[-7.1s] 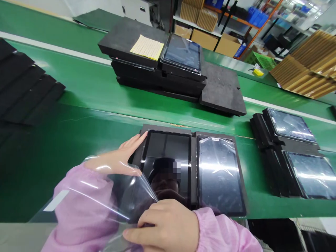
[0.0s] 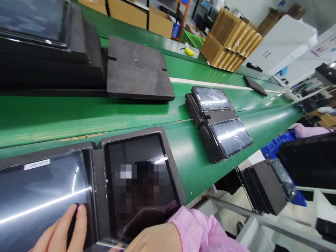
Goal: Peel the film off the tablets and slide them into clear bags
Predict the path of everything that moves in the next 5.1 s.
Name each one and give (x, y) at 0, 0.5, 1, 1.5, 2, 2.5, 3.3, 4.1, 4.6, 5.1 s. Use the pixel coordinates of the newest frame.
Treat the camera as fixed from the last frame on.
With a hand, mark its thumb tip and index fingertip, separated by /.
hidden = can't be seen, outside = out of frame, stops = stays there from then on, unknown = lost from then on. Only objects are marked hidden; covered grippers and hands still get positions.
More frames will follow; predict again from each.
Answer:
black tablet: (42, 206) (42, 206) (42, 206) (42, 206) (42, 224) (47, 233) (55, 90) (109, 179) (134, 168) (112, 172)
black tablet: (141, 183) (141, 183) (141, 183) (141, 183) (136, 189) (114, 202) (53, 221) hidden (75, 229) (31, 243)
clear protective film: (42, 206) (42, 206) (42, 206) (42, 206) (42, 224) (47, 233) hidden hidden hidden hidden
clear protective film: hidden (88, 241) (142, 185) (142, 185) (135, 189) (113, 204) (48, 226) hidden (45, 248) hidden

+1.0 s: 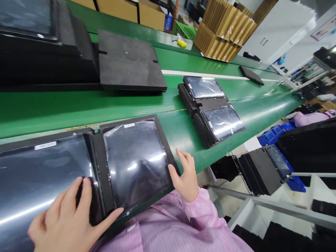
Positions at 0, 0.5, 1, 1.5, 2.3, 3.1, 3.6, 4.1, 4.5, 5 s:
black tablet: (45, 189) (45, 189) (50, 199) (54, 207) (44, 75) (101, 153) (125, 145) (105, 148) (113, 142) (127, 127)
black tablet: (138, 162) (138, 162) (132, 166) (111, 170) (61, 176) (29, 205) (75, 168) (44, 170) (54, 161) (64, 140)
clear protective film: (45, 189) (45, 189) (50, 199) (54, 207) hidden hidden hidden hidden hidden hidden
clear protective film: (138, 162) (138, 162) (132, 167) (110, 171) (58, 178) (3, 223) (57, 173) (26, 175) (38, 165) (55, 142)
right hand: (171, 165)/(172, 150) (153, 169)/(164, 154) (147, 172)/(159, 155) (141, 171)/(147, 146) (94, 176)/(102, 154) outside/(22, 202) unknown

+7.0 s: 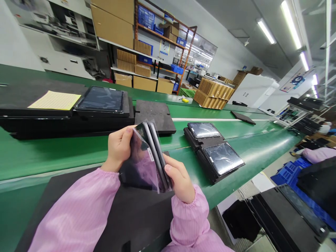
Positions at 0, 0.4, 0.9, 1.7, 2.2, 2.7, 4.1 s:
black tablet: (160, 155) (156, 166) (159, 173) (156, 180) (161, 181) (133, 162) (137, 170)
black tablet: (144, 158) (141, 168) (142, 175) (139, 181) (141, 180) (125, 165) (129, 173)
clear protective film: (143, 158) (139, 168) (141, 176) (137, 181) (139, 181) (123, 168) (125, 176)
left hand: (133, 128)/(138, 135) (134, 132)/(137, 140) (137, 135)/(141, 145) (136, 140)/(141, 151) (117, 132)/(126, 147) (107, 111)/(113, 129) (119, 114)/(127, 127)
right hand: (162, 164)/(148, 152) (150, 190)/(146, 153) (150, 200)/(144, 160) (139, 209)/(135, 180) (143, 214)/(137, 181) (121, 217)/(129, 174) (141, 204)/(136, 181)

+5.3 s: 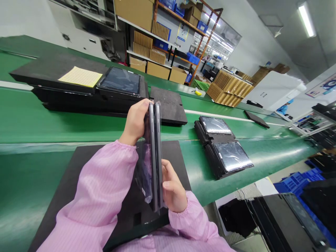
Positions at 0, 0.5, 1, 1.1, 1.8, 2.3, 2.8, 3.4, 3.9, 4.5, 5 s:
black tablet: (159, 155) (159, 157) (159, 157) (159, 157) (164, 158) (165, 162) (172, 163) (176, 162) (172, 165) (180, 166) (177, 168)
black tablet: (150, 155) (150, 157) (149, 157) (149, 157) (153, 158) (153, 162) (160, 162) (168, 161) (164, 164) (172, 164) (169, 167)
clear protective film: (146, 157) (147, 157) (146, 157) (146, 157) (150, 159) (151, 161) (158, 162) (165, 161) (162, 163) (170, 164) (167, 167)
left hand: (149, 97)/(151, 113) (150, 99)/(153, 114) (151, 99)/(153, 114) (151, 99)/(153, 115) (154, 103)/(157, 114) (156, 106)/(159, 115) (167, 112)/(167, 120) (177, 116)/(178, 118) (178, 132)/(180, 120) (188, 141)/(185, 130) (186, 137)/(184, 131)
right hand: (160, 187)/(156, 164) (156, 186)/(153, 162) (157, 190)/(153, 162) (157, 190)/(153, 162) (159, 187)/(156, 160) (165, 137)/(161, 121) (175, 138)/(168, 123) (176, 142)/(174, 112) (178, 142)/(177, 112) (189, 141)/(187, 127) (187, 141)/(185, 128)

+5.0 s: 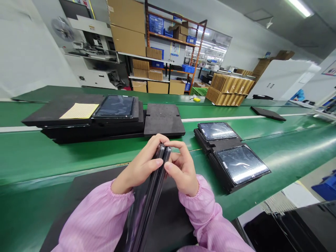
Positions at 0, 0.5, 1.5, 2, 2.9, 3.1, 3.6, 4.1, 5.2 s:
black tablet: (154, 200) (159, 212) (160, 180) (170, 180) (148, 224) (167, 219) (140, 192) (137, 193) (118, 220)
black tablet: (144, 200) (142, 213) (144, 181) (155, 182) (135, 224) (149, 218) (130, 194) (130, 195) (80, 246)
clear protective film: (141, 200) (139, 213) (142, 183) (153, 184) (131, 223) (147, 218) (126, 197) (126, 197) hidden
left hand: (165, 158)/(168, 149) (141, 144)/(152, 156) (141, 133)/(145, 147) (150, 139)/(154, 148) (145, 158)/(149, 166) (142, 163)/(157, 167) (125, 128)/(131, 134) (130, 130)/(134, 136) (34, 142)/(49, 165)
right hand: (162, 165)/(164, 148) (137, 227)/(153, 173) (139, 226)/(151, 177) (148, 219)/(167, 181) outside/(148, 197) (139, 248)/(145, 202) outside/(130, 204) outside/(130, 202) (143, 212)/(147, 203)

